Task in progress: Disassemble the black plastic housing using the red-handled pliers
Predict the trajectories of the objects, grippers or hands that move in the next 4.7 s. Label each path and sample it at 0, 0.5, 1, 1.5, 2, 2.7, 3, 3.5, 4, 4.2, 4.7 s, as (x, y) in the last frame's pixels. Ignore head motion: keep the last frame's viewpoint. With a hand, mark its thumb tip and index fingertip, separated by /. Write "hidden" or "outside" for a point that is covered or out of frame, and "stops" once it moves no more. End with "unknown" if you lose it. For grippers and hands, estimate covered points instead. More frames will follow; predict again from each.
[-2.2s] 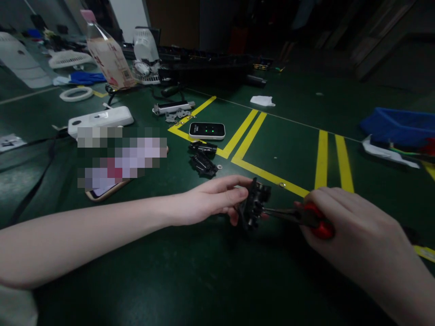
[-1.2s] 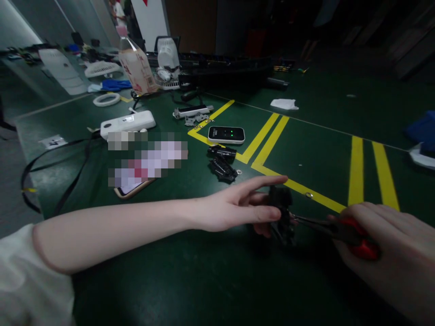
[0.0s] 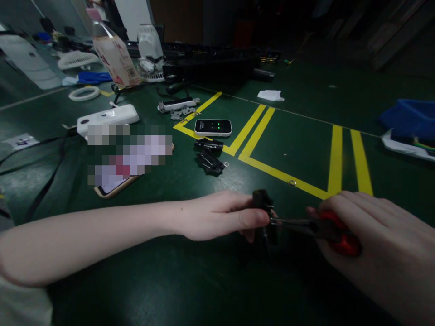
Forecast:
red-handled pliers: (324, 229) (319, 230) (319, 229) (318, 231) (311, 233) (311, 232) (310, 229) (304, 229) (302, 230) (305, 228) (310, 230)
black plastic housing: (265, 220) (263, 226) (257, 226) (260, 225) (263, 232) (257, 231) (254, 229) (259, 227) (253, 236) (253, 234) (259, 231)
left hand: (277, 217)/(282, 233) (269, 297)/(290, 188) (268, 290)/(280, 206) (269, 291)/(280, 200) (256, 303)/(285, 209) (267, 285)/(272, 213) (270, 284)/(269, 215) (266, 280)/(282, 198) (276, 285)/(261, 215) (273, 277)/(264, 208) (262, 279)/(280, 207)
right hand: (324, 224)/(325, 226) (321, 225)/(327, 232) (321, 221)/(327, 231) (316, 222)/(324, 231) (317, 223)/(318, 234) (315, 220)/(320, 231) (314, 217)/(319, 228) (306, 223)/(310, 229) (309, 220)/(310, 229) (308, 219)/(312, 228) (308, 225)/(307, 227)

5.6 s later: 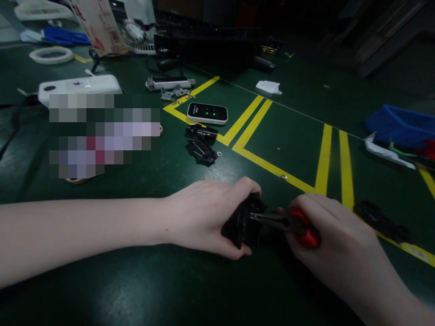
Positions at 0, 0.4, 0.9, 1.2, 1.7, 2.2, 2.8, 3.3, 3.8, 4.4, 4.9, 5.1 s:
red-handled pliers: (294, 225) (298, 228) (297, 230) (297, 230) (297, 230) (301, 232) (304, 231) (300, 234) (307, 231) stops
black plastic housing: (245, 222) (249, 227) (255, 231) (256, 231) (256, 233) (256, 238) (257, 237) (258, 241) (257, 239) (257, 239) (255, 237) (254, 235)
left hand: (250, 252)/(258, 200) (261, 276)/(255, 202) (264, 296)/(251, 208) (265, 293)/(252, 205) (263, 293)/(253, 206) (260, 308)/(255, 209) (258, 312)/(256, 208) (253, 314)/(255, 212) (251, 319)/(255, 210) (242, 314)/(255, 208) (253, 305)/(254, 208) (258, 300)/(252, 207)
right hand: (294, 220)/(294, 223) (296, 223)/(295, 225) (295, 225)/(294, 228) (297, 227)/(296, 229) (293, 226)/(293, 227) (293, 223)/(296, 230) (291, 222)/(297, 228) (292, 224)/(294, 228) (294, 220)/(301, 226) (302, 221)/(306, 228) stops

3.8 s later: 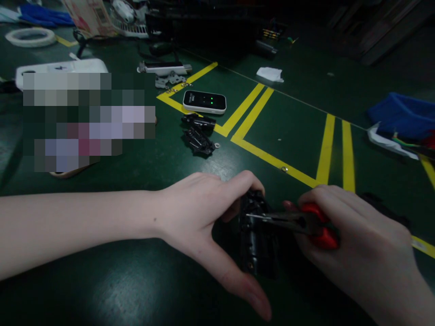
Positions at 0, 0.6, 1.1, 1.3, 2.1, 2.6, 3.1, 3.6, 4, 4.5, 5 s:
red-handled pliers: (309, 224) (311, 225) (310, 223) (311, 223) (311, 226) (307, 227) (309, 229) (306, 229) (307, 227) (303, 227) (300, 226)
left hand: (250, 317)/(254, 203) (240, 312)/(255, 201) (252, 302)/(254, 201) (258, 296)/(252, 200) (247, 305)/(253, 202) (249, 312)/(255, 203) (244, 314)/(259, 204) outside/(257, 206) (253, 318)/(255, 205) (270, 306)/(254, 203) (272, 300)/(250, 211)
right hand: (295, 212)/(302, 218) (303, 214)/(308, 221) (304, 215)/(308, 221) (307, 214)/(309, 219) (300, 219)/(305, 224) (304, 220)/(306, 226) (300, 218)/(305, 225) (303, 219)/(304, 225) (305, 216)/(309, 226) (305, 218)/(308, 229) (297, 207)/(307, 224)

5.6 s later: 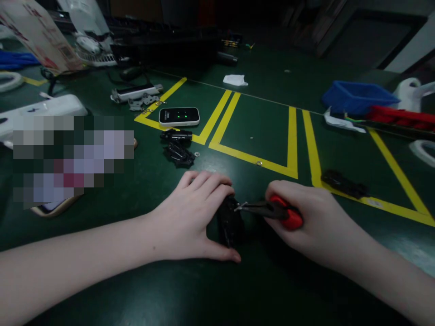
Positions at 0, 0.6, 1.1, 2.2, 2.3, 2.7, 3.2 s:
red-handled pliers: (277, 211) (270, 217) (281, 228) (302, 272) (305, 278) (311, 268) (289, 272)
small metal spring: (238, 206) hidden hidden (261, 250) (268, 270) (251, 264) (243, 257)
left hand: (241, 262)/(234, 194) (233, 218)/(250, 202) (237, 224)/(253, 226) (264, 252)/(248, 251) (273, 265)/(252, 266) (262, 231)/(232, 268) (270, 226)/(225, 263)
right hand: (268, 209)/(276, 216) (264, 222)/(269, 228) (271, 235)/(281, 239) unknown

